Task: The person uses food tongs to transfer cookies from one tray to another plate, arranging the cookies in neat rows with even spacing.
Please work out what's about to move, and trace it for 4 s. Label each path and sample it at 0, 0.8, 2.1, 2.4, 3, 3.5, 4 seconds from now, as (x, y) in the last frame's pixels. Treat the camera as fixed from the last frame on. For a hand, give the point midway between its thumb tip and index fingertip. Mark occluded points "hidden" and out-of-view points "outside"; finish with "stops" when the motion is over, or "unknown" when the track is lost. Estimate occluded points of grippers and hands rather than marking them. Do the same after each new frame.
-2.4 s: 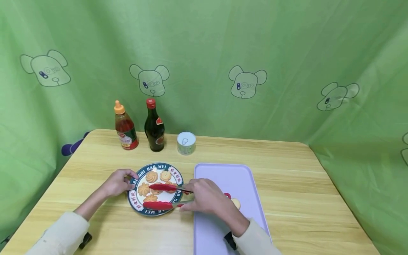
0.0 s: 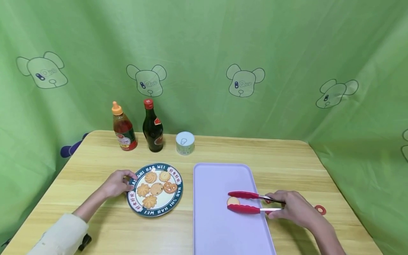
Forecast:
red-tipped metal food tongs: (263, 203) (245, 190) (190, 192) (189, 193) (203, 188) (239, 175) (266, 175)
smooth round pale cookie: (233, 202) (216, 189) (164, 198) stops
right hand: (275, 205) (258, 189) (204, 191) (203, 192) (217, 190) (249, 180) (273, 182)

